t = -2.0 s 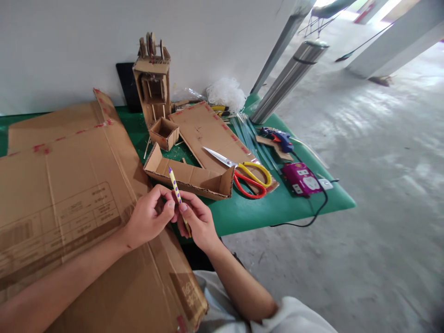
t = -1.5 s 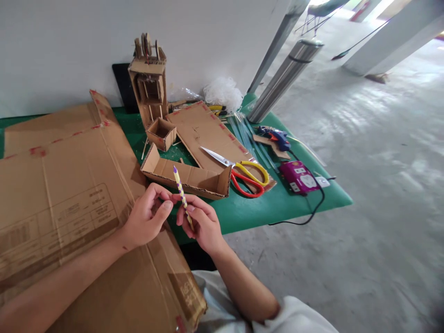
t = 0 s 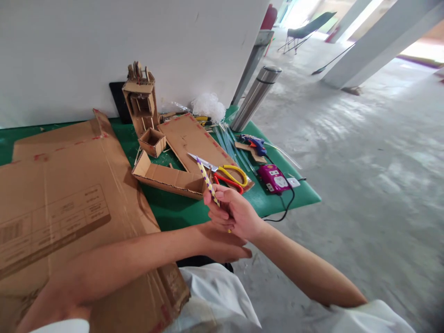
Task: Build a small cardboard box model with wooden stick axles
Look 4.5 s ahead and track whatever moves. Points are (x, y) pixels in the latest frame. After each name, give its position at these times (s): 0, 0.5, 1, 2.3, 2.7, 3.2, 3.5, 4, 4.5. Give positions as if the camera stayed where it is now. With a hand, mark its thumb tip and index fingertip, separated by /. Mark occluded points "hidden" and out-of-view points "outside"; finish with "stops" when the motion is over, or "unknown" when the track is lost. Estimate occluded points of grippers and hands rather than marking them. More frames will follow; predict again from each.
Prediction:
yellow pencil with purple dots: (212, 192) (203, 188) (198, 189) (195, 195) (193, 198) stops
left hand: (235, 255)/(233, 252) (197, 231)/(191, 226) (193, 215)/(188, 214) (190, 208)/(186, 207) (192, 206)/(194, 205) (191, 206)/(192, 206) stops
right hand: (213, 195)/(209, 202) (203, 192)/(197, 199) (199, 195)/(197, 203) (198, 201)/(192, 205) (194, 202)/(191, 208) stops

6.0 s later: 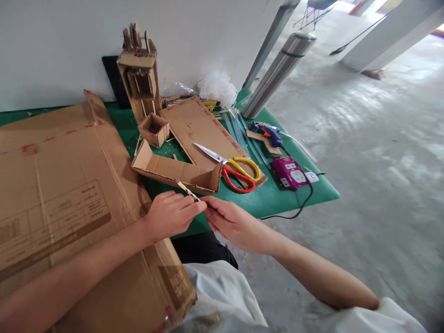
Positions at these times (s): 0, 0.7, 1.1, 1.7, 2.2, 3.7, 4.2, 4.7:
yellow pencil with purple dots: (198, 200) (198, 199) (201, 200) (214, 196) (224, 207) hidden (195, 199) (195, 199)
long open-sided cardboard tray: (176, 170) (176, 170) (176, 170) (176, 170) (176, 170) (194, 161) (194, 145) (200, 138)
left hand: (197, 205)/(199, 208) (201, 207)/(202, 205) (202, 212)/(203, 211) (202, 214)/(200, 214) (209, 223)/(202, 217) (181, 192)/(192, 192) (167, 173)/(166, 150) (166, 177)/(167, 150)
right hand: (202, 209)/(196, 214) (202, 205)/(193, 210) (203, 208)/(194, 208) (207, 212)/(204, 209) (213, 224)/(221, 230) unknown

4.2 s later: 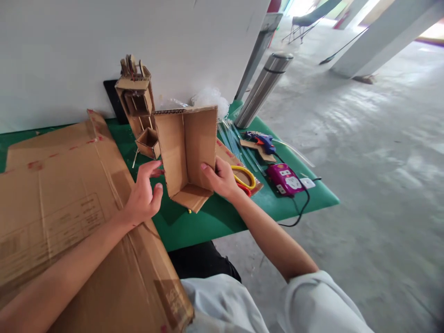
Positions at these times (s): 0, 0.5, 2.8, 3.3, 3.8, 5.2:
long open-sided cardboard tray: (187, 157) (193, 151) hidden hidden hidden (170, 174)
left hand: (161, 185)/(159, 163) (161, 188)/(161, 164) (185, 220)/(189, 188) (184, 220)/(189, 187) (182, 225)/(181, 179) (154, 167)/(156, 164)

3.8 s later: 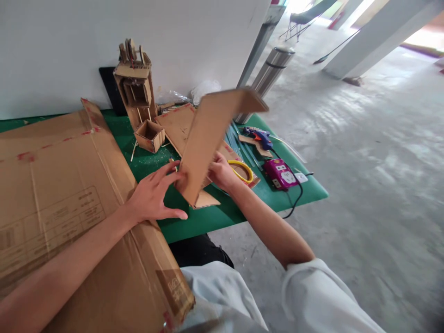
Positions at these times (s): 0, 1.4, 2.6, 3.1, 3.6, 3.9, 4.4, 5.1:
long open-sided cardboard tray: hidden (171, 168) (180, 199) (177, 171) (160, 165) (150, 160) (153, 164) (159, 170)
small square cardboard box: (150, 136) (150, 136) (150, 136) (162, 132) (176, 126) (187, 122) (168, 156) (165, 165)
left hand: (185, 217)/(184, 172) (156, 160)/(157, 156) (160, 182)/(169, 156) (171, 207)/(148, 154) (146, 175)/(135, 145) (126, 151)/(129, 143) unknown

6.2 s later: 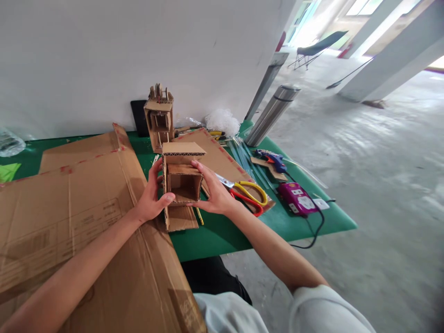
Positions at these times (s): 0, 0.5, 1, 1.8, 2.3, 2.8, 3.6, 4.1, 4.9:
long open-sided cardboard tray: (180, 187) (180, 187) (151, 153) stops
small square cardboard box: (185, 184) (184, 185) (185, 181) (195, 166) (183, 179) (182, 186) stops
pair of wooden chopsticks: hidden hidden hidden hidden hidden hidden hidden (252, 144) (227, 210)
clear plastic chopstick wrapper: hidden hidden hidden hidden hidden hidden hidden (252, 144) (227, 210)
left hand: (174, 194)/(164, 160) (172, 193)/(164, 159) (161, 173)/(134, 146) (162, 173)/(141, 145) (161, 181)/(137, 164) (182, 195)/(189, 183) (183, 199)/(190, 192) (186, 197)/(185, 177) (200, 211)/(200, 211)
right hand: (188, 206)/(198, 165) (189, 208)/(197, 167) (187, 201)/(195, 161) (195, 179)/(212, 152) (186, 194)/(192, 160) (232, 143)/(227, 142) (233, 139)/(231, 141) (271, 156)/(268, 161) (244, 214)/(240, 219)

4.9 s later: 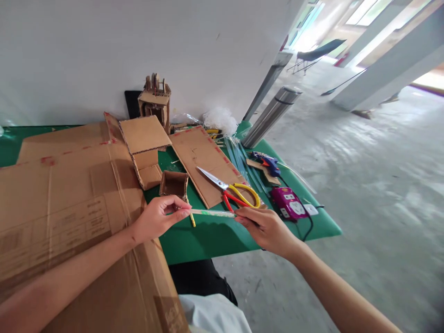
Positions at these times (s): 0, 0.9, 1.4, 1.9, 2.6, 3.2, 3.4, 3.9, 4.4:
small square cardboard box: (174, 187) (174, 187) (174, 187) (174, 187) (174, 187) (174, 187) (176, 187) (180, 196) (177, 198)
pair of wooden chopsticks: (219, 214) (214, 225) (215, 214) (206, 179) (206, 179) (218, 162) (220, 159) (221, 165) (217, 169)
clear plastic chopstick wrapper: (219, 214) (212, 225) (244, 211) (287, 168) (225, 159) hidden hidden hidden hidden
left hand: (191, 214)/(191, 214) (197, 224)/(199, 221) (192, 212)/(183, 229) (177, 194)/(174, 213) (177, 196)/(175, 215) (176, 196)/(176, 184) (180, 202)/(178, 198) (183, 224)/(181, 207) (179, 218)/(181, 208)
right hand: (236, 218)/(231, 223) (216, 226)/(217, 233) (259, 211)/(254, 214) (288, 170)/(285, 169) (220, 171)/(222, 154) (218, 156)/(213, 162) (220, 153)/(215, 158) (220, 159)/(214, 162) (201, 175)/(194, 178)

